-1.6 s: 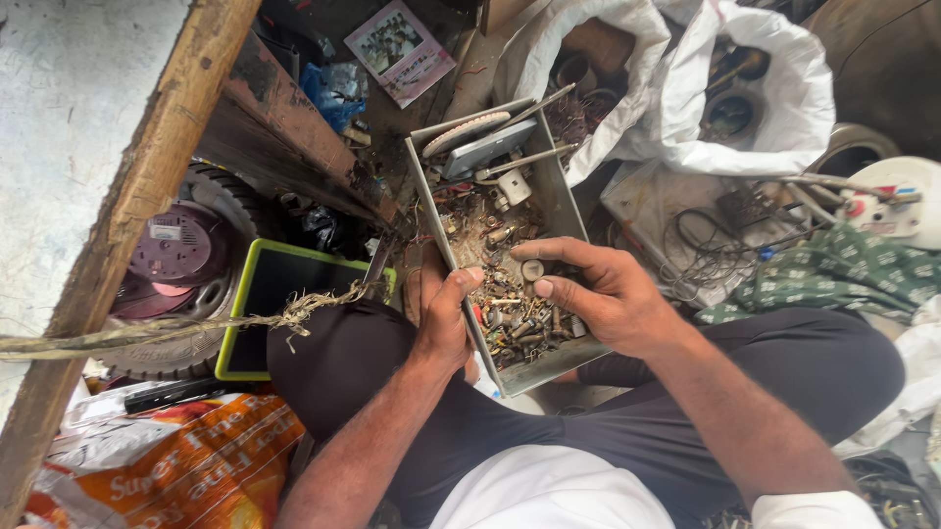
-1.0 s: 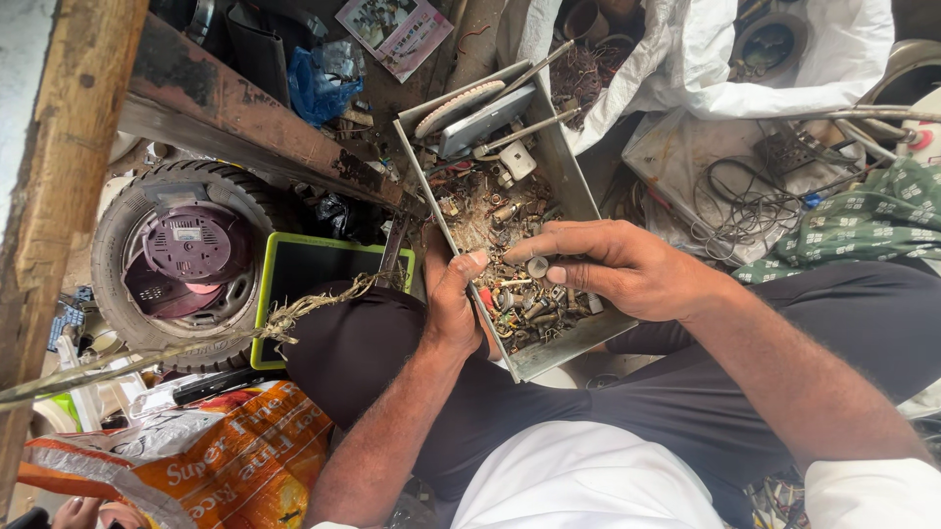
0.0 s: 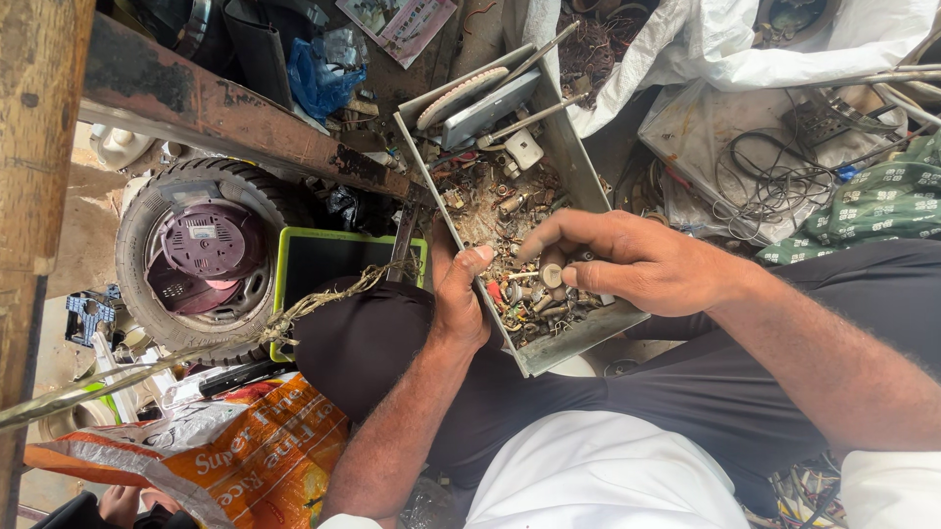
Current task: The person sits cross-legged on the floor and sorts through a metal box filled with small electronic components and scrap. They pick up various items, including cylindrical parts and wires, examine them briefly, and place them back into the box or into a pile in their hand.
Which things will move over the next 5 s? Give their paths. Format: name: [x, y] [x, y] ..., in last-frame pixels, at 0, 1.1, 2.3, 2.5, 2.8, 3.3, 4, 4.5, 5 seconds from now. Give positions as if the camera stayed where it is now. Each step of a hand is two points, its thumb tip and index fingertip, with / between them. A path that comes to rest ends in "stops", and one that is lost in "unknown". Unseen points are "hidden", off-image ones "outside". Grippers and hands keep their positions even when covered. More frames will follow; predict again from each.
grey metal box of scrap: [518, 215] [515, 214] [591, 232] [671, 286] [746, 398] [774, 468] [528, 233] [521, 228] [517, 226]
handful of round and cylindrical metal parts: [553, 275] [548, 285] [569, 272] [563, 288] [435, 196] [623, 228] [741, 173] [719, 182] [710, 173]
left hand: [480, 257]/[470, 202] [479, 258]/[467, 204] [536, 250]/[531, 222] [622, 288]/[627, 262] [712, 368]/[721, 341] [747, 395]/[755, 372] [499, 267]/[490, 212] [489, 266]/[484, 204] [483, 268]/[476, 209]
right hand: [571, 276]/[528, 261] [556, 312]/[527, 285] [582, 277]/[557, 267] [561, 313]/[561, 289] [448, 222]/[466, 200] [614, 240]/[628, 213] [780, 141]/[736, 118] [774, 141]/[709, 111] [724, 192]/[698, 117]

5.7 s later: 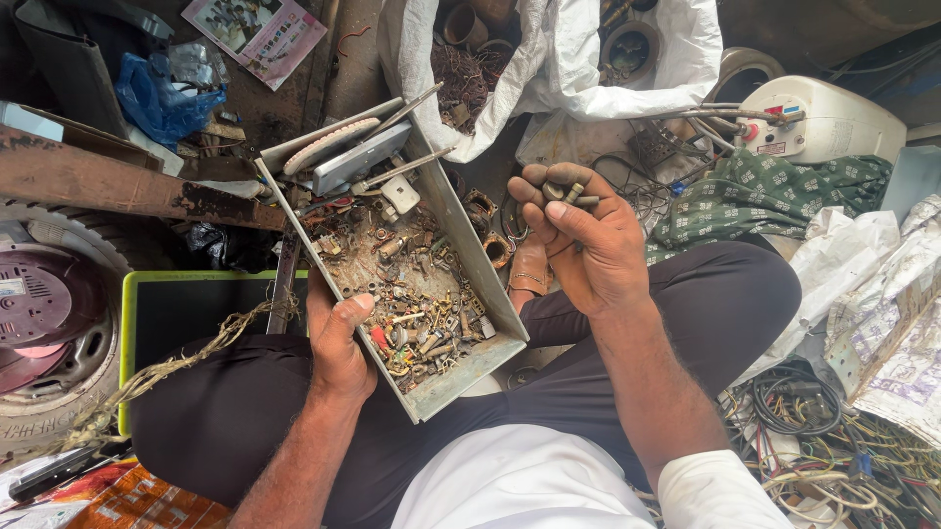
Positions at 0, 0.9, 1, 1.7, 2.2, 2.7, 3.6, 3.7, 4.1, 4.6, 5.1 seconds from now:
handful of round and cylindrical metal parts: [568, 195] [559, 214] [545, 218] [518, 274] [507, 292] [507, 289] [499, 294] [503, 293] [500, 304] [502, 309] [516, 298]
right hand: [557, 206]/[553, 174] [574, 211]/[558, 198] [560, 220]/[544, 200] [511, 294]/[502, 254] [491, 314]/[500, 283] [493, 308]/[502, 282] [509, 294]/[483, 278] [505, 310]/[484, 273] [487, 325]/[484, 288] [478, 330]/[490, 300] [494, 321]/[510, 288]

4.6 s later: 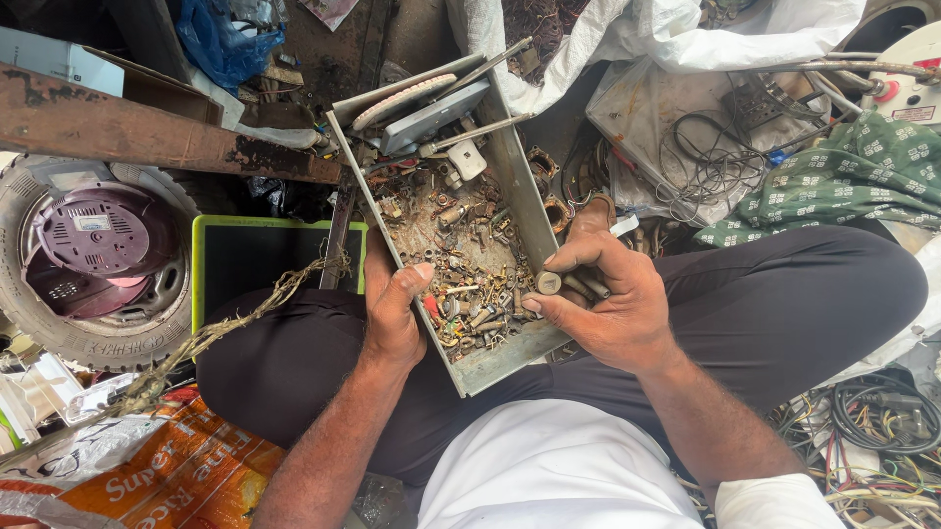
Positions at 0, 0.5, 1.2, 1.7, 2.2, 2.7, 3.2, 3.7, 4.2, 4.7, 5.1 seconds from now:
handful of round and cylindrical metal parts: [562, 285] [578, 274] [711, 158] hidden hidden hidden hidden hidden hidden hidden hidden
right hand: [534, 304]/[551, 274] [552, 296]/[573, 263] [769, 137]/[726, 137] [875, 42]/[823, 52] [641, 230]/[634, 210] [558, 247]/[525, 219] [489, 216]/[492, 197] [476, 207]/[470, 194] [499, 197]/[477, 186] [504, 203]/[521, 195] [505, 177]/[479, 170]

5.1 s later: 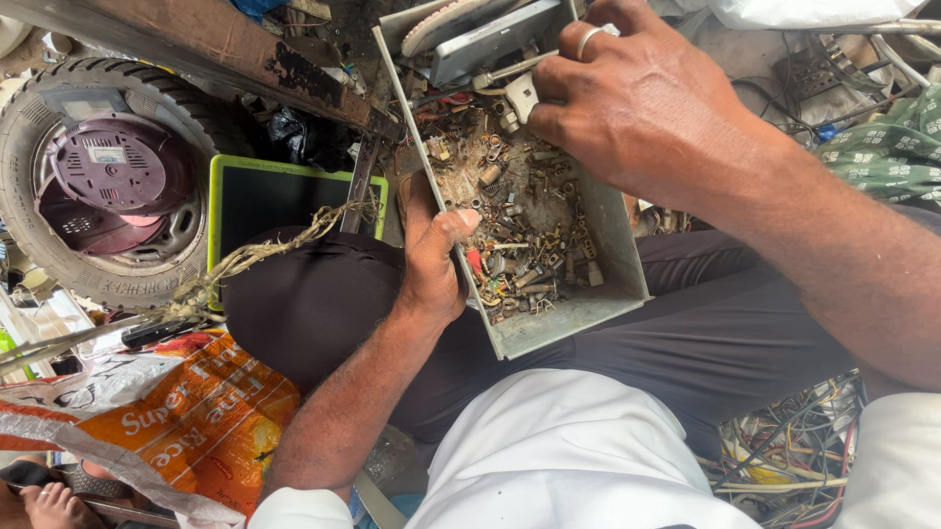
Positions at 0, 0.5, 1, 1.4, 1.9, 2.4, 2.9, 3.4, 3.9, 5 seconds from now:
right hand: [575, 129]/[545, 120] [552, 156]/[523, 130] [595, 143]/[558, 114] [628, 157]/[606, 119] [612, 185]/[589, 168] [564, 197]/[578, 192] [556, 193]/[539, 176] [542, 225]/[529, 215] [545, 222]/[522, 202] [626, 151]/[617, 116]

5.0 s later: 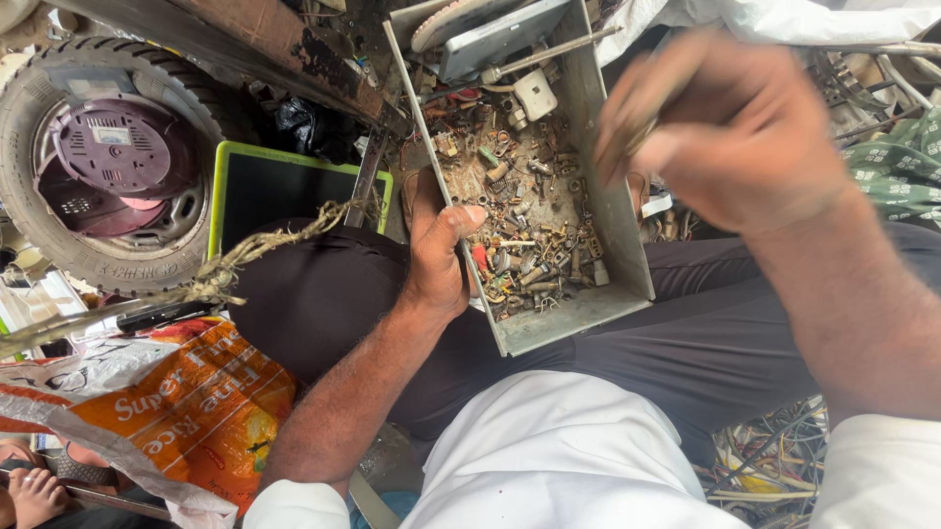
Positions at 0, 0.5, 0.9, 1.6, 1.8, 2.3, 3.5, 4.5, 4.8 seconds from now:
small cream-colored stick: [516, 242] [516, 242] [516, 242] [516, 242] [516, 242] [516, 242] [516, 242] [516, 242] [523, 223]
bunch of small brass scrap pieces: [638, 141] hidden hidden [745, 221] [709, 206] hidden [601, 239] hidden hidden
right hand: [648, 157]/[640, 121] [579, 240]/[580, 235] [566, 238]/[576, 235] [763, 227]/[749, 225] [724, 217]/[717, 201] [586, 240]/[581, 235] [608, 262]/[631, 238] [548, 255]/[540, 240] [527, 240]/[547, 228]

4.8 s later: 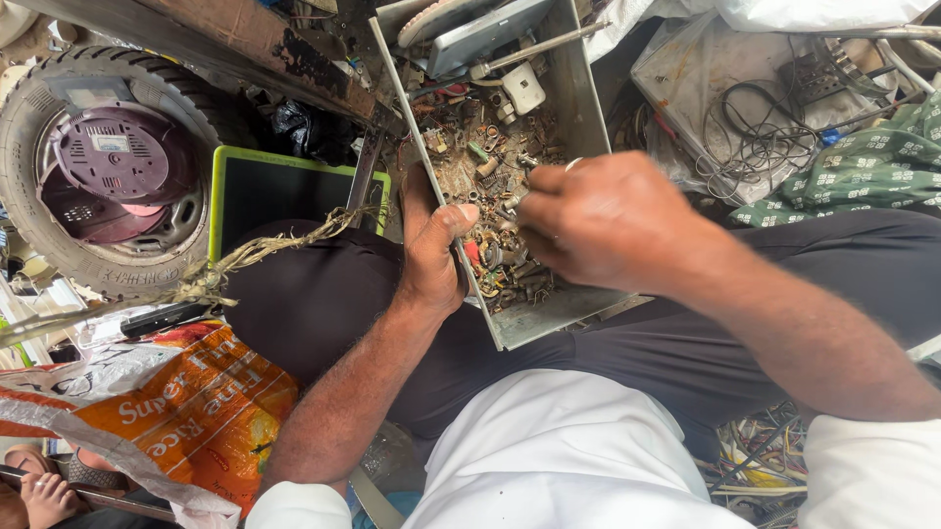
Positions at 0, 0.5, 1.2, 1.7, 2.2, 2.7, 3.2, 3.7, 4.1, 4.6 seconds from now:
small cream-colored stick: [517, 220] [530, 188] [522, 183] stops
bunch of small brass scrap pieces: hidden [611, 183] [630, 177] hidden hidden hidden hidden [611, 165] hidden hidden
right hand: [524, 236]/[544, 224] [572, 190]/[563, 179] [589, 178]/[582, 157] [597, 174]/[594, 150] [600, 181]/[585, 152] [559, 221]/[528, 195] [507, 221]/[499, 202] [616, 120]/[593, 140] [498, 212]/[485, 195] [510, 196]/[509, 164]

